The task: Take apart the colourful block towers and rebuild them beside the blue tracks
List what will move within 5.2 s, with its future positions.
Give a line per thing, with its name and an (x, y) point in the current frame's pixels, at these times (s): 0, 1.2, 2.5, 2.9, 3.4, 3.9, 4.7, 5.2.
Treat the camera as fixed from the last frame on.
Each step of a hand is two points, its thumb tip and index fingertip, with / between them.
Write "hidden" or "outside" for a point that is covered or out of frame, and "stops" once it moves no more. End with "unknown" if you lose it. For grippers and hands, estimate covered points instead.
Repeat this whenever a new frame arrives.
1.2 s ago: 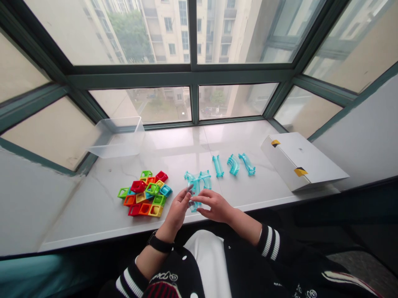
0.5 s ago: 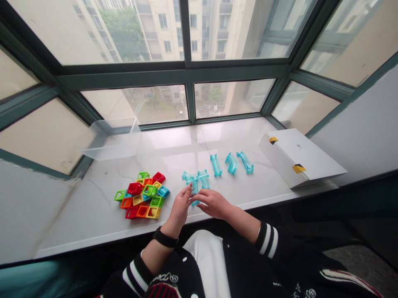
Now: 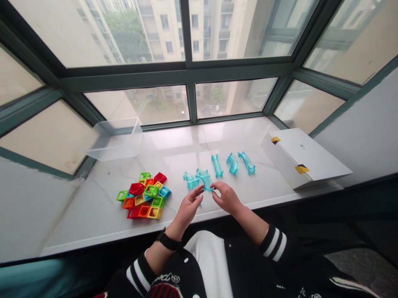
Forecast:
curved translucent blue track piece: (203, 182) (235, 165) stops
left hand: (203, 196)/(204, 186) (232, 179)/(231, 168) (235, 176)/(233, 166) (233, 176)/(231, 166) (210, 181)/(210, 173) (184, 195)/(182, 190) (188, 198)/(186, 188) (189, 198)/(188, 189)
right hand: (214, 193)/(210, 190) (238, 172)/(236, 170) (238, 169)/(236, 167) (238, 169)/(235, 166) (239, 171)/(240, 166) (233, 186)/(233, 183) (229, 187)/(226, 186) (207, 186)/(202, 183)

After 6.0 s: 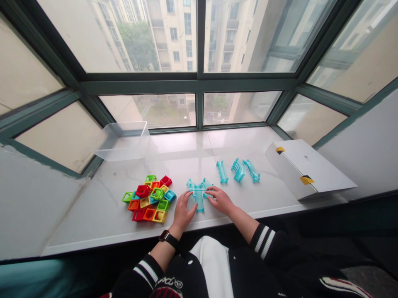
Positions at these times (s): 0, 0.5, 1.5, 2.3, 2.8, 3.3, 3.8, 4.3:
straight translucent blue track piece: (200, 190) (203, 189) (211, 183) (201, 196) (205, 202) (206, 195) (208, 190) (217, 180)
curved translucent blue track piece: (192, 186) (192, 194) (195, 193) stops
left hand: (195, 203)/(193, 193) (192, 200)/(190, 196) (191, 201)/(188, 194) (196, 199)/(191, 191) (201, 200)/(197, 203) (204, 203)/(202, 197) (206, 203)/(203, 194) (213, 200)/(214, 191)
right hand: (209, 197)/(203, 194) (212, 195)/(206, 193) (219, 192)/(215, 189) (213, 199)/(209, 199) (217, 199)/(213, 202) (215, 202)/(212, 194) (211, 204)/(209, 201) (220, 194)/(217, 192)

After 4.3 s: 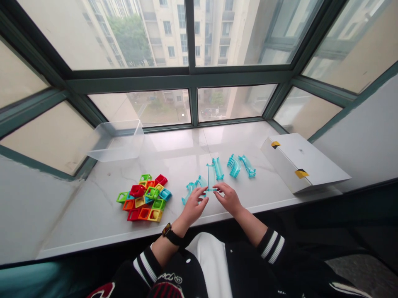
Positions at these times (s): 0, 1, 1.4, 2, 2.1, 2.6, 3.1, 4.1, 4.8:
straight translucent blue track piece: (211, 177) (217, 165) stops
left hand: (208, 197)/(209, 188) (221, 180)/(219, 172) (221, 179)/(219, 172) (220, 180)/(218, 173) (220, 180)/(218, 173) (220, 181)/(217, 173) (220, 182)/(216, 174) (223, 183)/(216, 175) (209, 182)/(208, 175)
right hand: (215, 191)/(212, 189) (222, 177)/(219, 169) (221, 177)/(219, 170) (221, 178)/(219, 171) (221, 179)/(219, 171) (221, 179)/(219, 171) (222, 182)/(222, 170) (223, 183)/(223, 174) (225, 188)/(223, 178)

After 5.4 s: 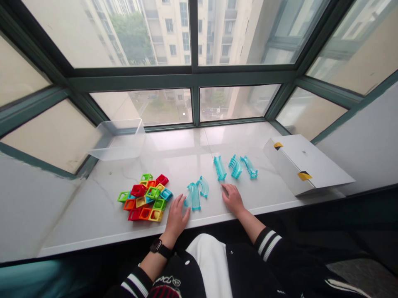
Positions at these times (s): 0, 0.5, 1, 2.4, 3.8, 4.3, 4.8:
curved translucent blue track piece: (189, 195) (189, 197) (184, 185) (195, 196) (204, 200) (239, 164) (240, 161)
left hand: (188, 208)/(187, 198) (187, 208)/(185, 199) (179, 198)/(181, 193) (186, 202)/(196, 202) (188, 200)/(194, 197) (191, 209)/(189, 196) (191, 208)/(190, 196)
right hand: (225, 193)/(221, 185) (225, 193)/(220, 186) (225, 193)/(220, 187) (209, 198)/(207, 186) (216, 207)/(215, 206) (243, 178)/(242, 177) (245, 169)/(243, 169)

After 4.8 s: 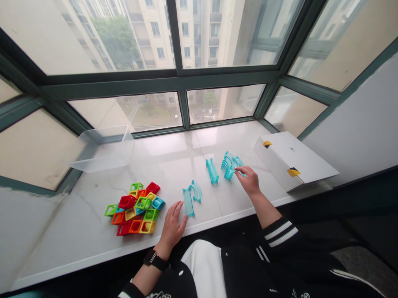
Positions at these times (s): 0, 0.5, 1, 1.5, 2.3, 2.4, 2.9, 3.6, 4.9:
right hand: (236, 171)/(235, 170) (234, 171)/(232, 170) (234, 171)/(231, 170) (234, 172)/(231, 171) (235, 174)/(233, 167) (234, 174)/(234, 166) (214, 198)/(209, 194) (206, 208)/(201, 204) (211, 200)/(213, 200)

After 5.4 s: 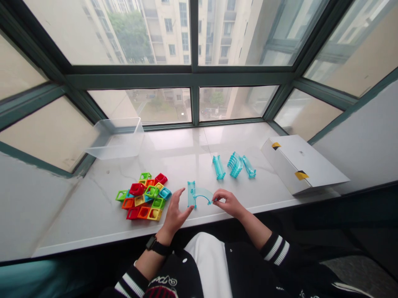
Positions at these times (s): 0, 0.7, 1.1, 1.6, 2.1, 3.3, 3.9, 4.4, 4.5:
curved translucent blue track piece: (203, 195) (202, 195) (208, 188) (243, 162) (241, 157) (240, 160) stops
left hand: (191, 205)/(184, 190) (193, 199)/(191, 188) (191, 200)/(189, 189) (193, 206)/(191, 192) stops
right hand: (212, 202)/(213, 202) (214, 205)/(212, 203) (219, 200)/(219, 201) (246, 176)/(246, 175) (245, 166)/(243, 165) (242, 168)/(240, 167) stops

